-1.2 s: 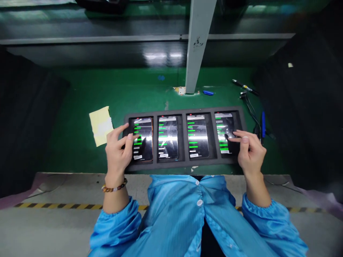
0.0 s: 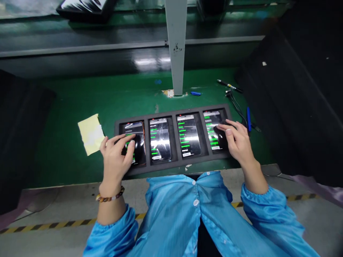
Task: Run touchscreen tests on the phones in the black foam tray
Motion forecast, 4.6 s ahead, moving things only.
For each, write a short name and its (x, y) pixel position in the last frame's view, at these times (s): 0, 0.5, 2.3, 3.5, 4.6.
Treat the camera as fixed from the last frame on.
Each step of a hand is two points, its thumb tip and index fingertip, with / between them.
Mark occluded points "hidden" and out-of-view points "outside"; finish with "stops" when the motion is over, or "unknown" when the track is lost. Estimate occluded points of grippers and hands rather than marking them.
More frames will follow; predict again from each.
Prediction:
orange-edged smartphone: (135, 141) (135, 141) (134, 152) (133, 140) (133, 140)
smartphone with wrinkled screen film: (160, 140) (160, 140) (160, 140) (159, 134) (163, 151)
black smartphone: (189, 136) (189, 136) (189, 136) hidden (192, 144)
black smartphone: (215, 131) (215, 131) (219, 137) stops
left hand: (133, 143)/(135, 135) (166, 143)/(169, 134) (128, 142)/(126, 138) (177, 163)/(168, 157) (135, 154)/(142, 148)
right hand: (227, 131)/(218, 126) (196, 145)/(191, 138) (231, 138)/(230, 126) unknown

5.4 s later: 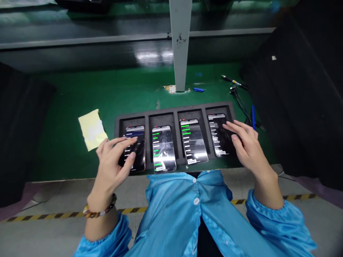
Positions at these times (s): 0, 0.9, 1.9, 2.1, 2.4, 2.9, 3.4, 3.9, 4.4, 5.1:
left hand: (133, 153)/(137, 140) (159, 147)/(161, 135) (157, 146)/(161, 136) (156, 151)/(161, 142) (149, 156)/(157, 149) (150, 149)/(158, 140) (150, 145)/(157, 138) (149, 154)/(157, 146) (151, 153)/(160, 146) (151, 149)/(159, 140)
right hand: (234, 136)/(226, 123) (210, 153)/(197, 144) (206, 146)/(194, 136) (203, 140)/(192, 130) (204, 141)/(193, 130) (208, 151)/(196, 141) (207, 152)/(194, 142) (207, 153)/(195, 143) (206, 152)/(194, 143) (206, 154)/(194, 146)

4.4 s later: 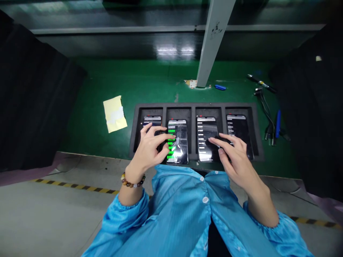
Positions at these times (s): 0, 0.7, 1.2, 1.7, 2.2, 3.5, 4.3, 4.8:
bunch of short black cables: (267, 114) (267, 114) (267, 114) (267, 114) (267, 114) (263, 106) outside outside
left hand: (166, 144)/(174, 138) (166, 140)/(174, 132) (167, 137)/(174, 128) (165, 153)/(175, 148) (164, 147)/(173, 140) (164, 134)/(174, 129) (164, 135)/(170, 131) (187, 134)/(198, 132)
right hand: (221, 151)/(210, 140) (221, 153)/(210, 143) (222, 155)/(210, 146) (242, 148)/(230, 139) (257, 152)/(245, 142) (254, 98)/(264, 95) outside (314, 189)/(308, 186)

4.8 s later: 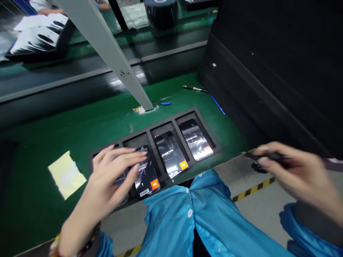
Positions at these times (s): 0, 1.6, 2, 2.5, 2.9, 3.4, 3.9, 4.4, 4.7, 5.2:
bunch of short black cables: (264, 160) (230, 166) (202, 168) (202, 167) (203, 167) (205, 165) (217, 174) (192, 179) (193, 178) (190, 179)
left hand: (138, 167)/(147, 160) (167, 130)/(167, 128) (168, 138)/(169, 134) (169, 139)/(169, 133) (170, 140)/(169, 132) (172, 139)/(170, 132) (156, 138)/(158, 132) (140, 150)/(144, 144) stops
right hand: (244, 163)/(244, 161) (235, 173)/(232, 170) (185, 185)/(192, 185) (183, 183)/(192, 185) (182, 184)/(192, 186) (183, 182)/(189, 182) (239, 179)/(229, 168) (166, 208)/(168, 208) (158, 209)/(157, 206) (156, 208)/(151, 209)

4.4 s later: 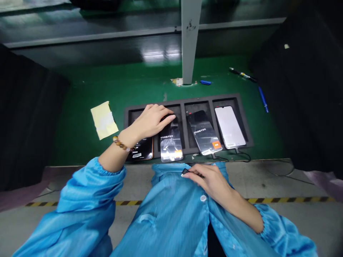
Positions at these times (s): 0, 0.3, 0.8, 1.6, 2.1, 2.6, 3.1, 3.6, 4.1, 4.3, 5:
bunch of short black cables: (214, 161) (218, 159) (216, 159) (195, 164) stops
left hand: (173, 117)/(174, 115) (173, 117)/(174, 117) (174, 117)/(175, 116) (164, 138)/(170, 127) (160, 153)/(165, 145) (161, 155)/(165, 148) (150, 150)/(151, 142) (163, 155)/(168, 149) (120, 131)/(125, 123) (138, 132)/(138, 124) (151, 138)/(153, 129)
right hand: (186, 176)/(186, 176) (178, 173)/(176, 171) (177, 172)/(171, 171) (251, 158)/(244, 146) (230, 161)/(219, 151) (243, 146)/(235, 135) (232, 157)/(219, 148) (254, 140)/(252, 128) (245, 135)/(241, 124) (236, 135)/(230, 124) (250, 138)/(250, 134)

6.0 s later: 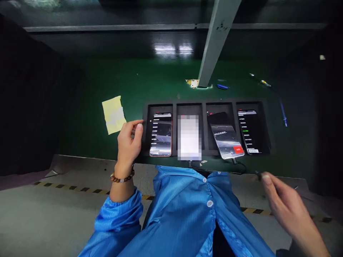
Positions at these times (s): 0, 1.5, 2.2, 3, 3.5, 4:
orange-edged smartphone: (161, 135) (154, 137) (160, 134) (158, 134) (161, 127) (161, 127)
bunch of short black cables: hidden (174, 159) (192, 165) stops
left hand: (141, 125)/(144, 121) (159, 121)/(158, 111) (158, 119)/(157, 111) (156, 119)/(155, 110) (150, 127)/(149, 117) (171, 163)/(173, 163)

